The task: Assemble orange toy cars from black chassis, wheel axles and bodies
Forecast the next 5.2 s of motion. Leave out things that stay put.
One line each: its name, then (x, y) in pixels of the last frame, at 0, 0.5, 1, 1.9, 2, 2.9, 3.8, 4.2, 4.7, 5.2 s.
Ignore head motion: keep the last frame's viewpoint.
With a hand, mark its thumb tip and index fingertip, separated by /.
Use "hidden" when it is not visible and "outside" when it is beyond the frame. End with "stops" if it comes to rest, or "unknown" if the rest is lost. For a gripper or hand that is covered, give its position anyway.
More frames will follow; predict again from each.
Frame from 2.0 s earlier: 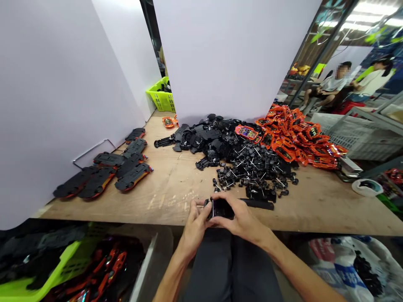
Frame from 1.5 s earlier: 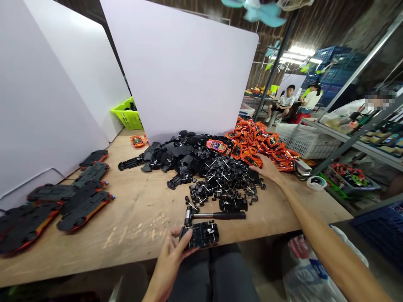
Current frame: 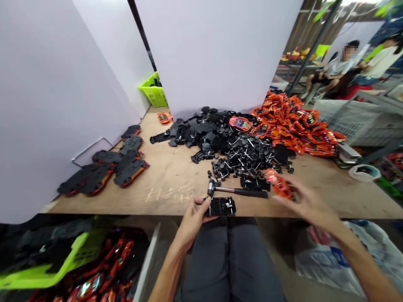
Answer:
black toy car chassis: (220, 206) (205, 207) (204, 205) (225, 196) (232, 196) (223, 198) (217, 223) (199, 226) (192, 226) (197, 225)
orange toy car body: (280, 185) (205, 202) (204, 200) (225, 199) (231, 200) (223, 202) (210, 225) (197, 245) (188, 243) (193, 244)
left hand: (210, 197)/(206, 203) (211, 199)/(204, 203) (212, 199)/(203, 203) (226, 212)/(225, 204) (231, 217)/(226, 205) (227, 208)/(222, 200) (220, 238)/(217, 229) (202, 223)/(212, 220) stops
right hand: (277, 196)/(277, 177) (223, 216)/(211, 195) (216, 220)/(209, 197) (230, 204)/(230, 200) (229, 205)/(229, 199) (232, 209)/(228, 200) (225, 198)/(223, 192) (226, 195)/(221, 192) (233, 208)/(216, 201) (231, 203)/(215, 196)

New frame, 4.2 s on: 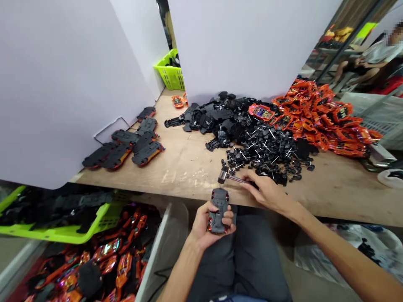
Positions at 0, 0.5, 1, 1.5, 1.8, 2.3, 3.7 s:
small hammer with black handle: (247, 182) (252, 187) (251, 188) (250, 185) (256, 183) stops
black toy car chassis: (219, 211) (215, 210) (217, 210) (222, 209) (232, 197) (235, 199) (143, 152)
orange toy car body: (218, 228) (213, 226) (214, 227) (232, 208) (233, 191) (235, 194) (140, 147)
left hand: (217, 208)/(227, 206) (215, 208)/(225, 205) (216, 207)/(225, 204) (230, 211)/(228, 200) (235, 200)/(230, 189) (235, 200)/(237, 191) unknown
right hand: (243, 185)/(237, 180) (250, 198)/(233, 189) (248, 193)/(232, 184) (248, 188)/(238, 179) (241, 202)/(244, 191) (248, 197)/(246, 193) (255, 174)/(248, 170)

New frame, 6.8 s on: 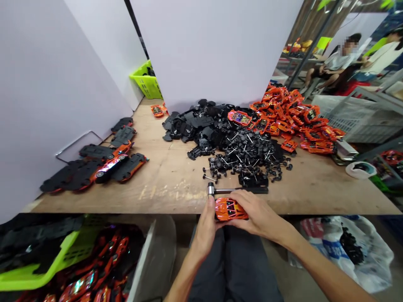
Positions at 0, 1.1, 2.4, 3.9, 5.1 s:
small hammer with black handle: (238, 190) (238, 190) (238, 190) (244, 194) (244, 198)
black toy car chassis: (230, 216) (239, 201) (226, 200) (202, 226) (201, 224)
orange toy car body: (230, 209) (238, 206) (225, 206) (200, 247) (199, 244)
left hand: (213, 198)/(224, 198) (238, 208)/(237, 202) (233, 214)/(225, 198) (200, 224)/(212, 224) (199, 221)/(208, 219)
right hand: (228, 222)/(223, 200) (245, 210)/(244, 198) (236, 210)/(232, 201) (234, 198)/(228, 194) (240, 202)/(223, 193)

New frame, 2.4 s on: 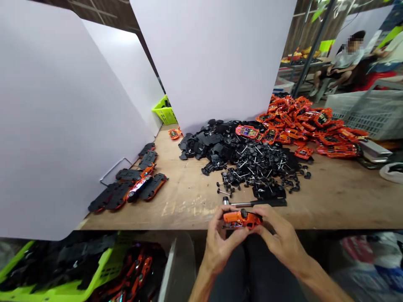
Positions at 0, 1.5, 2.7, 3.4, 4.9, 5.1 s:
small hammer with black handle: (254, 203) (261, 207) stops
black toy car chassis: (242, 214) (225, 241) (224, 240) (232, 225) (152, 168) (152, 168)
orange toy car body: (242, 221) (224, 264) (222, 263) (231, 219) (156, 171) (156, 171)
black toy car chassis: (212, 167) (212, 167) (212, 167) (212, 167) (213, 163) (201, 154)
left hand: (249, 228)/(241, 212) (219, 239)/(230, 239) (218, 236)/(226, 234) (233, 227)/(231, 212) (212, 167)/(206, 165) (205, 158)/(201, 153)
right hand: (253, 224)/(248, 215) (250, 212)/(244, 207) (257, 216)/(239, 207) (238, 225)/(238, 212) (256, 199)/(250, 195) (235, 191)/(231, 191)

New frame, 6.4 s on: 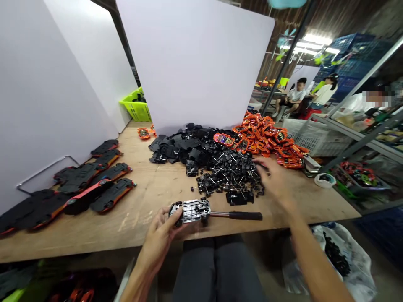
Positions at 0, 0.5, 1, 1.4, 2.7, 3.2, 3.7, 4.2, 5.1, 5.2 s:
black toy car chassis: (191, 211) (229, 222) (193, 221) (176, 233) (173, 218) (184, 210) (176, 210) (168, 211) (180, 221) (186, 237)
orange toy car body: (261, 164) (292, 170) (294, 189) (177, 227) (171, 224) (180, 217) (174, 215) (166, 219) (180, 230) (184, 251)
metal axle with black wheels: (205, 210) (245, 222) (208, 217) hidden hidden hidden hidden hidden hidden hidden
left hand: (186, 210)/(178, 209) (224, 216)/(213, 215) (190, 218)/(180, 218) (154, 215)/(170, 217) (171, 226)/(173, 218) (184, 229)/(177, 216) (179, 220)/(171, 217) (169, 220)/(165, 207) (171, 245)/(174, 227) (175, 258)/(177, 244)
right hand: (253, 170)/(249, 164) (301, 177)/(293, 174) (281, 186)/(289, 182) (181, 237)/(169, 220) (177, 219)/(176, 214) (176, 217)/(175, 215) (175, 215)/(177, 208) (179, 219)/(171, 213) (177, 229)/(171, 227) (182, 234)/(179, 226)

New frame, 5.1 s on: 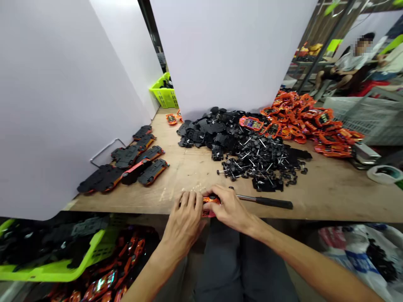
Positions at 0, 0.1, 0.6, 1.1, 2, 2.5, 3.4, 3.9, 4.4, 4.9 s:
small hammer with black handle: (258, 200) (258, 200) (256, 203) (250, 214) (257, 200) stops
black toy car chassis: (210, 199) (216, 213) (222, 226) (221, 225) (220, 237) (236, 215) (151, 151) (144, 149) stops
orange toy car body: (210, 206) (214, 224) (221, 246) (219, 245) (233, 243) (235, 209) (157, 156) (149, 155) stops
black toy car chassis: hidden hidden hidden hidden hidden hidden (194, 131) (194, 131) (192, 131) (199, 177)
left hand: (203, 217)/(205, 203) (207, 229)/(208, 217) (221, 229)/(231, 224) (218, 227)/(228, 222) (230, 235)/(228, 223) (241, 220)/(239, 203) (157, 148)/(151, 147) (195, 142)/(187, 139) (194, 139)/(187, 138) (201, 175)/(195, 171)
right hand: (208, 205)/(203, 202) (214, 209)/(211, 202) (250, 205)/(238, 197) (253, 213)/(233, 206) (249, 198)/(241, 192) (246, 214)/(247, 201) (268, 211)/(263, 203) (288, 190)/(284, 184) (273, 177)/(269, 181) (239, 187)/(238, 187)

